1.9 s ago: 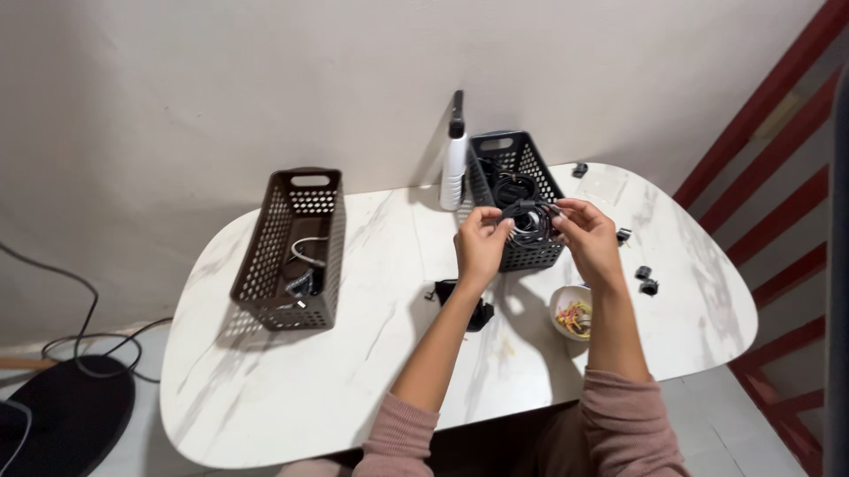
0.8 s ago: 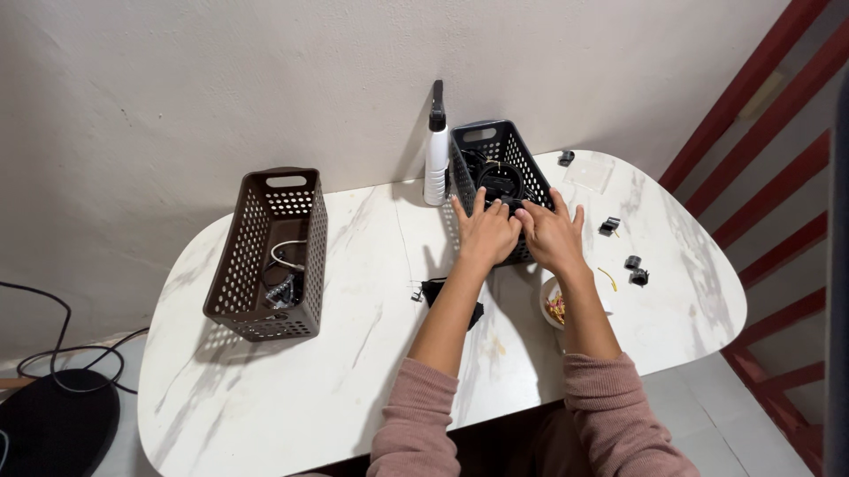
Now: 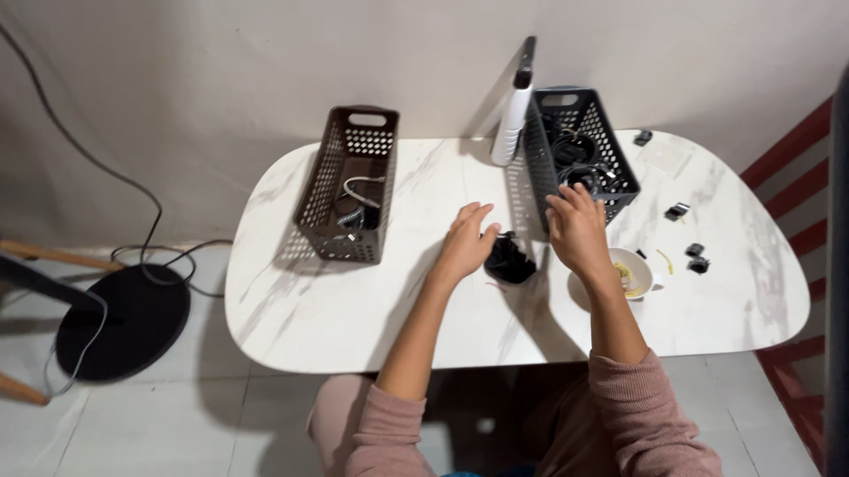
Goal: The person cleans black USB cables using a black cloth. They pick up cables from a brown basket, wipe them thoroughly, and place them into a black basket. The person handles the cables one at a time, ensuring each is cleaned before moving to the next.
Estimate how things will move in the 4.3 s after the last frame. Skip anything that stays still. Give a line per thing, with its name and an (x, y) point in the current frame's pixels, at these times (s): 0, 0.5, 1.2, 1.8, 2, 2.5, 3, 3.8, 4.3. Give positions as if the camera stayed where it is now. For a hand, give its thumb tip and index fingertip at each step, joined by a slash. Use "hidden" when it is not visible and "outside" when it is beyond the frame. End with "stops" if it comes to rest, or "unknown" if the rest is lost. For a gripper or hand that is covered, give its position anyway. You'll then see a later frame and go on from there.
short black adapter cable: hidden hidden (491, 242) (479, 220) (484, 224) (495, 240) (493, 241) (482, 251) (481, 269)
black cloth: (509, 260) (509, 260) (509, 260) (496, 259) (500, 242) (497, 260) (502, 242) (493, 253) (504, 229)
left hand: (495, 225)/(489, 205) (476, 251)/(477, 243) (485, 251)/(492, 253) (463, 241)/(467, 236) (468, 246)/(472, 243) (480, 253)/(483, 257) (485, 253)/(490, 254) (473, 236)/(480, 230) (486, 247)/(491, 233)
right hand: (551, 212)/(549, 199) (512, 235)/(505, 233) (508, 230)/(503, 225) (507, 268)/(497, 263) (507, 235)/(503, 225) (491, 248)/(485, 247) (498, 227)/(493, 230) (489, 247)/(485, 250) (510, 233)/(500, 203)

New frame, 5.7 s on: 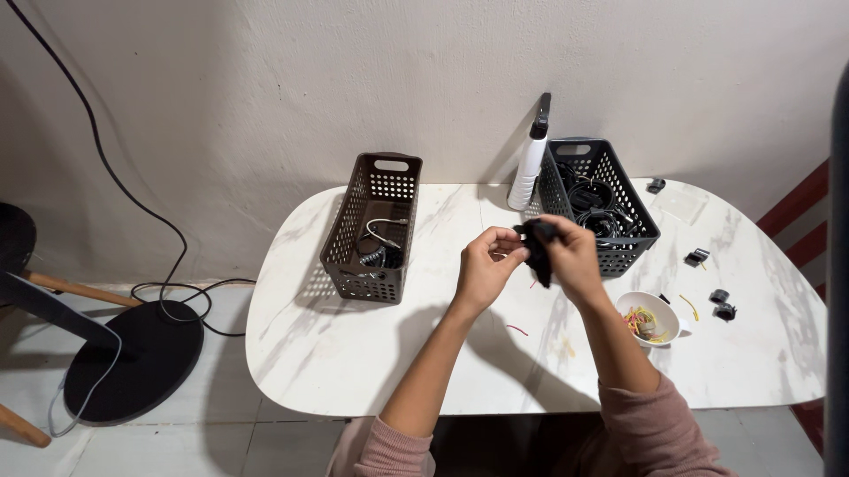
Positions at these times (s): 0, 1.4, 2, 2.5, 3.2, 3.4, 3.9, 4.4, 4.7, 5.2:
short black adapter cable: (511, 246) (514, 245) (508, 235) (510, 223) (499, 228) (504, 245) (502, 238) (532, 249) (531, 253) (527, 253)
black cloth: (537, 249) (528, 274) (536, 257) (541, 269) (538, 272) (540, 265) (551, 261) (539, 277) (537, 279) (542, 289)
left hand: (524, 251)/(519, 239) (518, 243)/(507, 230) (506, 235)/(510, 237) (511, 237)/(513, 228) (510, 236)/(516, 234) (517, 241)/(519, 240) (512, 242)/(517, 245) (527, 270)/(528, 270) (526, 266)/(526, 271) (523, 253)/(527, 238)
right hand: (540, 233)/(529, 220) (522, 258)/(515, 269) (541, 240)/(530, 247) (531, 244)/(523, 236) (533, 244)/(524, 242) (547, 231)/(533, 233) (555, 230)/(539, 232) (526, 251)/(521, 249) (528, 259)/(519, 257) (524, 266)/(524, 274)

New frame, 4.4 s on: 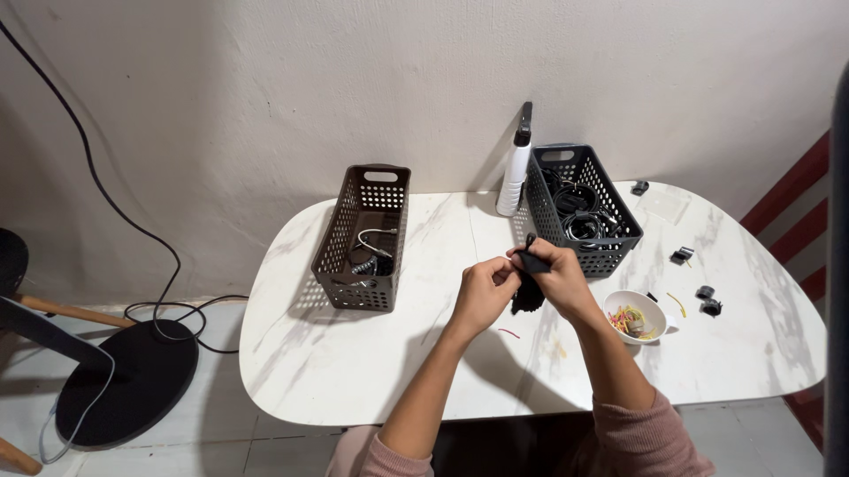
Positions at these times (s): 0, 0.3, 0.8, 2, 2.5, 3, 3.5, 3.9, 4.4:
short black adapter cable: (521, 253) (520, 257) (516, 258) (505, 262) (507, 257) (523, 264) (504, 250) (507, 254) (492, 256)
black cloth: (529, 281) (526, 282) (533, 293) (539, 261) (525, 272) (537, 266) (520, 287) (523, 275) (512, 290)
left hand: (517, 274)/(518, 274) (516, 270)/(516, 275) (512, 258)/(515, 242) (513, 257)/(515, 246) (514, 261)/(509, 257) (523, 269)/(520, 255) (503, 256)/(495, 237) (511, 262)/(508, 243) (486, 243)/(482, 227)
right hand: (515, 256)/(510, 254) (518, 263)/(508, 261) (514, 270)/(515, 278) (543, 239)/(532, 239) (519, 256)/(512, 249) (537, 238)/(529, 236) (505, 257)/(495, 255) (521, 244)/(513, 243) (499, 273)/(503, 291)

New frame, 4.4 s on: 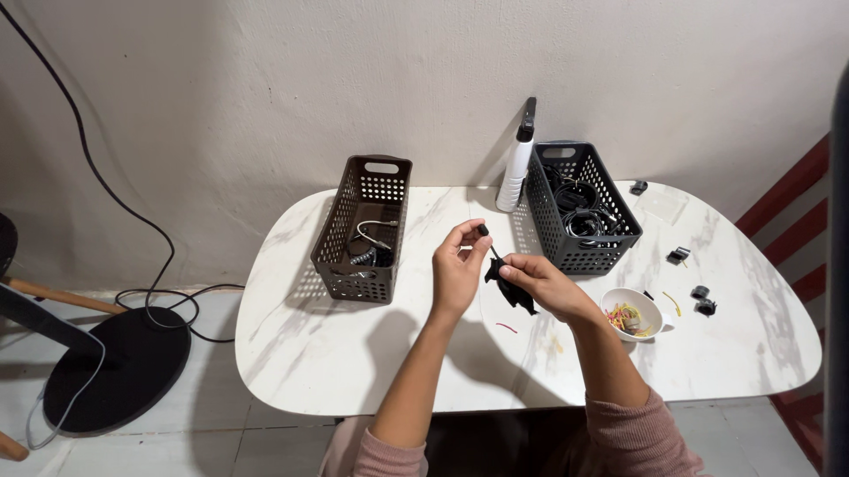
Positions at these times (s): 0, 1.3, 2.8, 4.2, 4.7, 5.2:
short black adapter cable: (494, 250) (494, 250) (494, 234) (480, 245) (474, 239) (492, 235)
black cloth: (512, 285) (501, 280) (510, 281) (523, 262) (522, 259) (514, 279)
left hand: (488, 237)/(484, 221) (496, 242)/(498, 249) (502, 245)/(500, 235) (494, 240)/(491, 236) (491, 240)/(490, 239) (503, 245)/(506, 246)
right hand: (500, 268)/(503, 285) (503, 263)/(502, 262) (512, 255)/(503, 259) (530, 248)/(518, 245) (525, 245)/(515, 243) (514, 250)/(507, 250)

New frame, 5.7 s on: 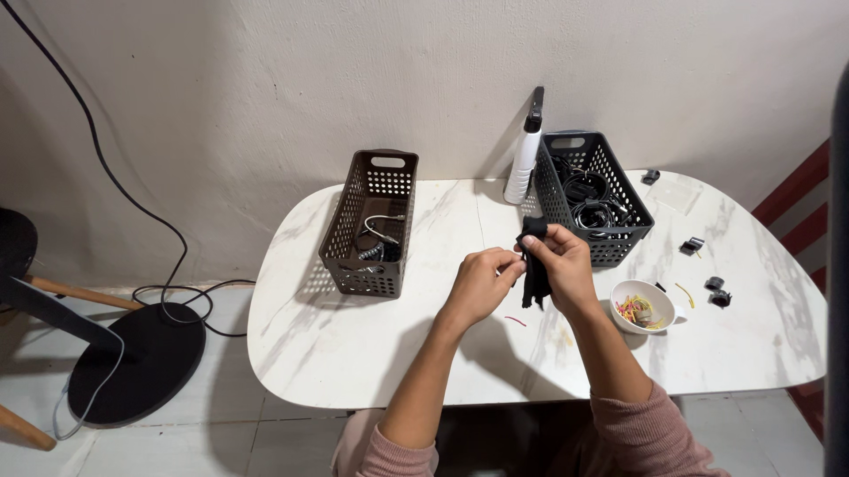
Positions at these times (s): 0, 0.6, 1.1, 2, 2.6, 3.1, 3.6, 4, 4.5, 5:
short black adapter cable: (519, 256) (511, 245) (507, 235) (508, 255) (523, 249) (574, 262) (627, 277) (576, 265) (511, 254) (502, 259)
black cloth: (535, 265) (522, 302) stops
yellow twist tie: (687, 294) (687, 294) (687, 294) (687, 294) (687, 294) (667, 284) (655, 277) (606, 266) (511, 244) (487, 255)
left hand: (522, 266)/(521, 265) (501, 253)/(502, 255) (502, 246)/(497, 239) (505, 251)/(511, 251) (522, 260)/(521, 248) (579, 262)/(579, 256) (618, 283)/(618, 278) (576, 270)/(580, 267) (508, 259)/(515, 249) (495, 265)/(491, 251)
right hand: (529, 239)/(528, 235) (554, 227)/(545, 217) (524, 242)/(521, 236) (515, 252)/(508, 235) (529, 246)/(526, 241) (588, 258)/(585, 255) (661, 289)/(655, 289) (663, 249)/(663, 248) (519, 243)/(514, 242) (509, 257)/(503, 249)

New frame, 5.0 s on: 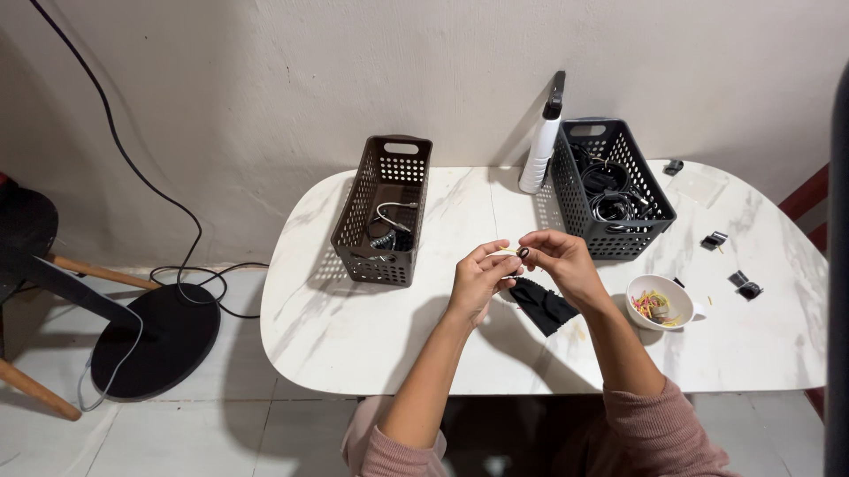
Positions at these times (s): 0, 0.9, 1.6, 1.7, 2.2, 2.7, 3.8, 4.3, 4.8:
short black adapter cable: (520, 254) (516, 267) (506, 274) (507, 277) (506, 281) (508, 285) (511, 287) (517, 286) (521, 276)
yellow twist tie: (505, 252) (517, 262) (518, 271) (518, 272) (518, 278) (516, 267) (517, 277) (520, 273) (523, 269)
left hand: (513, 260)/(509, 247) (518, 265)/(517, 262) (522, 288)/(519, 272) (522, 287)/(518, 282) (521, 284)/(514, 282) (513, 268)/(508, 268) (512, 278)/(513, 274) (516, 285)/(520, 274) (514, 272)/(514, 268)
right hand: (527, 252)/(521, 245) (523, 257)/(520, 257) (520, 273)/(522, 273) (517, 277)/(516, 274) (525, 278)/(525, 280) (524, 269)/(527, 267) (515, 286)/(513, 281) (522, 288)/(516, 282) (525, 271)/(527, 269)

